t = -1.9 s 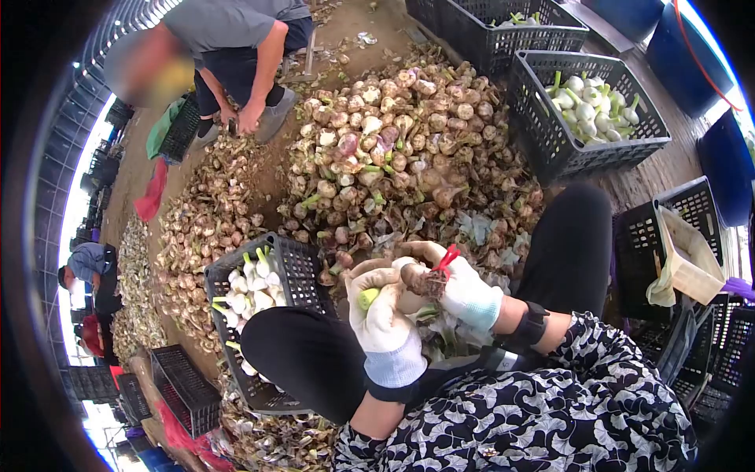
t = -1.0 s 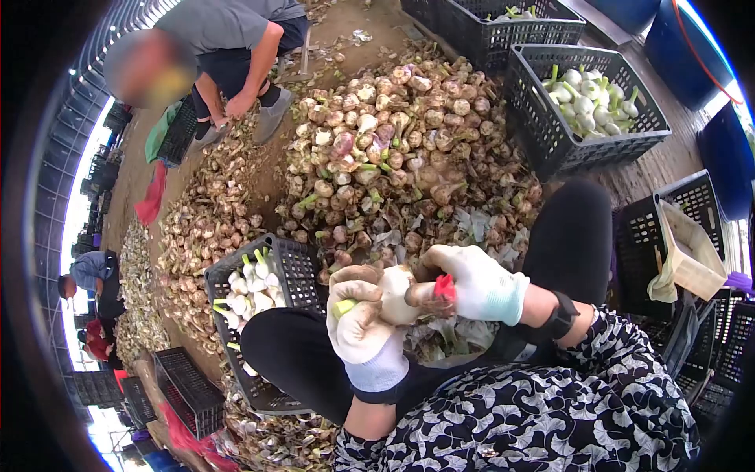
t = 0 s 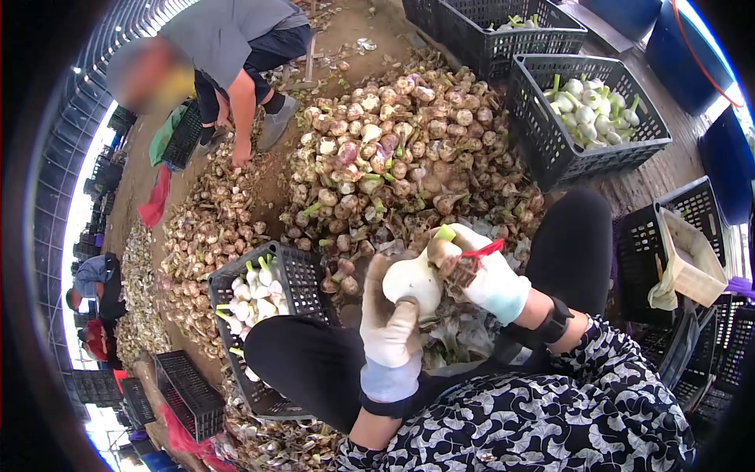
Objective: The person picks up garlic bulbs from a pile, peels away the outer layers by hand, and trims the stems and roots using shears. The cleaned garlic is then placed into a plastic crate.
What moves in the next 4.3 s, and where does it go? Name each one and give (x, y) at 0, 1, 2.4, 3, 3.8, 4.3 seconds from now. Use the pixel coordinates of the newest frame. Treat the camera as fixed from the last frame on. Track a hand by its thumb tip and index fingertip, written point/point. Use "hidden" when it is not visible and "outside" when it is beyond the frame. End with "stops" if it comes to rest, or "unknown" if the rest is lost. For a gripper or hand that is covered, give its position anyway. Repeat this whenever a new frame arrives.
large white garlic bulb with green stem: (413, 284) (407, 293) (422, 309) (412, 295) stops
left hand: (414, 298)/(387, 258) (371, 286)/(395, 263) (431, 331)/(407, 269) (428, 311)/(386, 267) (432, 317)/(392, 268) (418, 327)/(391, 266)
right hand: (434, 252)/(426, 249) (429, 283)/(432, 262) (439, 276)/(443, 262) (444, 290)/(449, 274) (455, 299)/(453, 280) (444, 301)/(449, 272)

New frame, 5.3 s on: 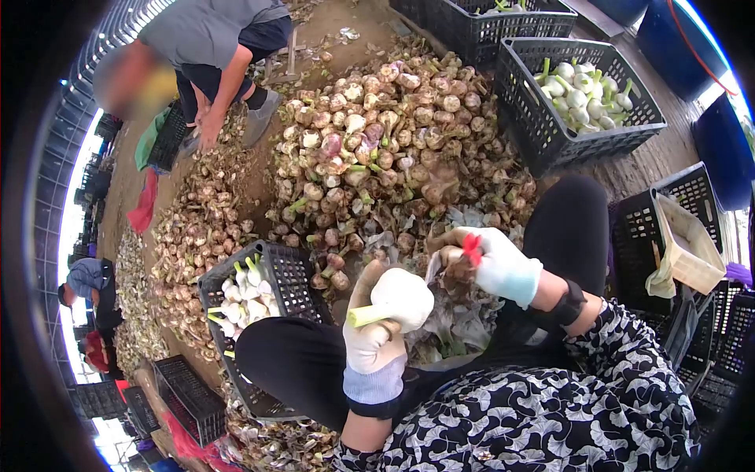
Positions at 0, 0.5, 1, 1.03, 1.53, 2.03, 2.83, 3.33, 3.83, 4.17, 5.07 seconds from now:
large white garlic bulb with green stem: (400, 300) (393, 300) (399, 297) (399, 297) (391, 299) (362, 300) (398, 275) (394, 276) (396, 280) (389, 277) (553, 72)
left hand: (397, 327)/(377, 265) (405, 326)/(365, 260) (409, 320)/(370, 262) (410, 320)/(371, 261) (366, 289)/(364, 262) (353, 285)/(363, 263) (362, 266)/(393, 256) (356, 270)/(381, 266) (357, 277)/(384, 272) (354, 276)/(385, 269) (285, 211)/(295, 201)
right hand: (446, 263)/(435, 249) (431, 264)/(436, 259) (431, 290)/(434, 268) (430, 294)/(433, 271) (408, 295)/(411, 275) (430, 261)/(421, 234) (407, 228)/(406, 219) (416, 246)/(417, 239) (411, 278)/(416, 257) (406, 306)/(429, 280) (478, 138)/(470, 126)

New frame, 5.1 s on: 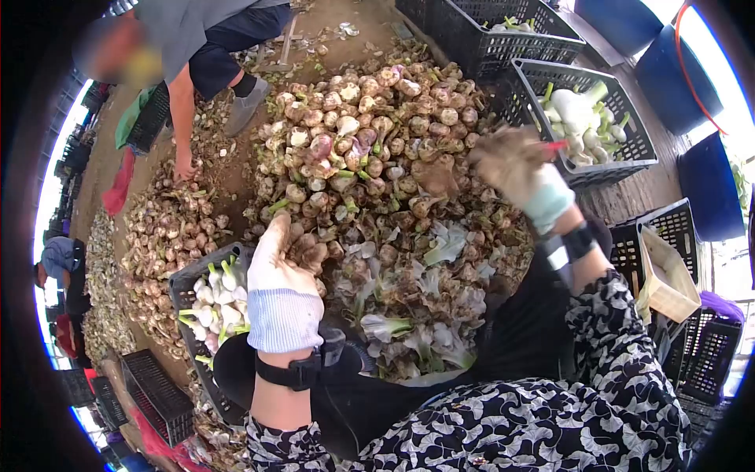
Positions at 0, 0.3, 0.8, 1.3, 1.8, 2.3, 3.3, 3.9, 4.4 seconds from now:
garlic bulb with slender stem: hidden (429, 178) (386, 200) (378, 197) (405, 182) (406, 181) (390, 180) (391, 201) (411, 218)
left hand: (278, 226)/(288, 214) (306, 218)/(313, 212) (338, 197)/(355, 201) (380, 200)/(368, 174) (435, 212)/(391, 151) (421, 206)/(392, 150) (391, 190)/(370, 159) (403, 219)/(388, 172) (414, 239)/(406, 187)
right hand: (489, 166)/(481, 151) (439, 205)/(435, 194) (416, 202)/(401, 187) (418, 165)/(422, 152) (417, 160)/(408, 161) (430, 171)/(416, 167) (428, 166)/(422, 166) (432, 204)/(433, 183) (435, 205)/(429, 200)

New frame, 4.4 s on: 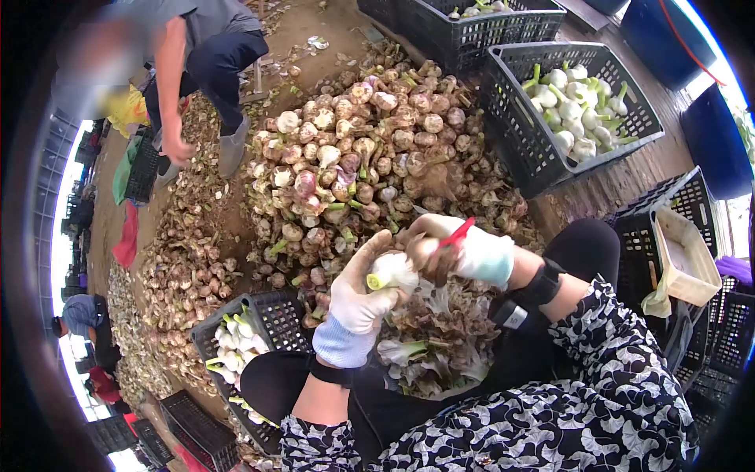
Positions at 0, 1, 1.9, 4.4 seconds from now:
left hand: (399, 296)/(386, 237) (390, 293)/(385, 244) (407, 303)/(379, 234) (272, 284)/(273, 268)
right hand: (414, 262)/(412, 248) (419, 250)/(423, 238) (404, 249)/(416, 250) (408, 232)/(403, 235)

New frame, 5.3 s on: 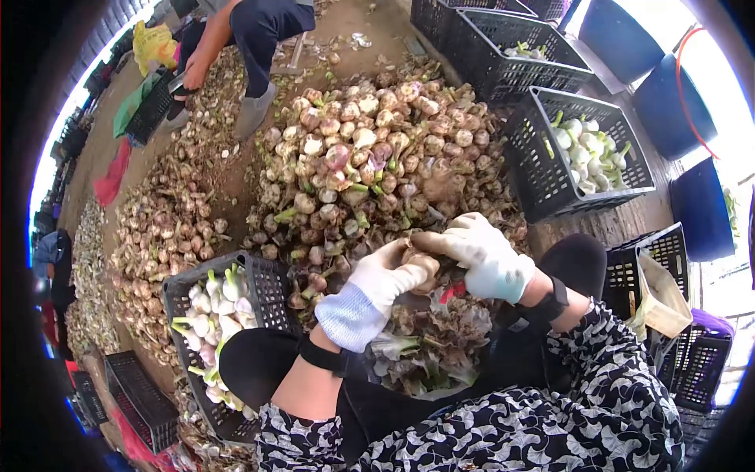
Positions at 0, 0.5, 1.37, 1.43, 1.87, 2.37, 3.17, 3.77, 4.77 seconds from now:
garlic bulb with thick green stem: (418, 263) (423, 242) (413, 238) (403, 241) (431, 255) (413, 261) (416, 257) (394, 256) (512, 161)
left hand: (425, 267)/(425, 246) (446, 265)/(414, 210) (399, 226)/(409, 213) (375, 214)/(405, 218) (427, 241)/(429, 221) (429, 263)/(418, 220) (442, 281)/(416, 226) (373, 227)/(388, 221) (371, 212)/(385, 190)
right hand: (456, 274)/(421, 235) (448, 218)/(438, 216) (444, 236)/(437, 223) (440, 242)/(432, 225) (493, 227)/(481, 228) (464, 269)/(451, 258) (458, 236)/(456, 239) (443, 270)/(440, 261) (533, 182)/(511, 171)

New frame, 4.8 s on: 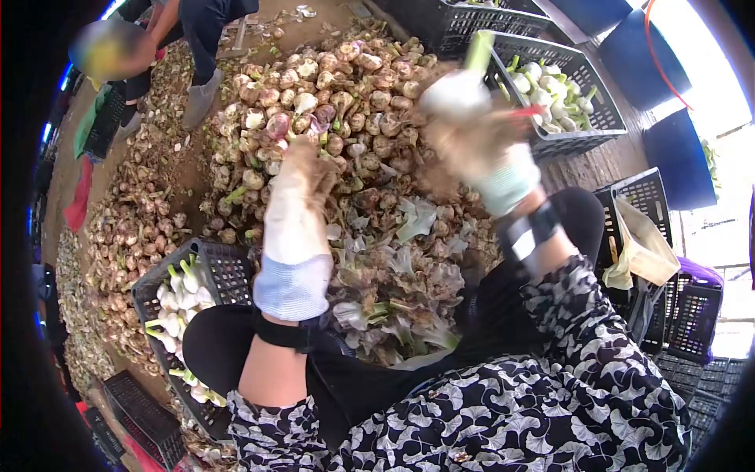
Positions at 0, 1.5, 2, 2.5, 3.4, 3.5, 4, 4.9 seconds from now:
garlic bulb with thick green stem: (455, 97) (537, 65) stops
left hand: (282, 165)/(303, 141) (348, 191)/(351, 171) (364, 203)/(341, 171) (350, 198)/(347, 175) (354, 198)/(348, 168) (355, 199)/(350, 168) (355, 194)/(353, 169) (368, 221)/(349, 175)
right hand: (472, 108)/(445, 100) (390, 170)/(378, 172) (383, 177)/(378, 180) (386, 186)/(370, 171) (396, 214)/(369, 198) (395, 216)/(370, 200) (391, 219)/(383, 209) (405, 203)/(392, 197)

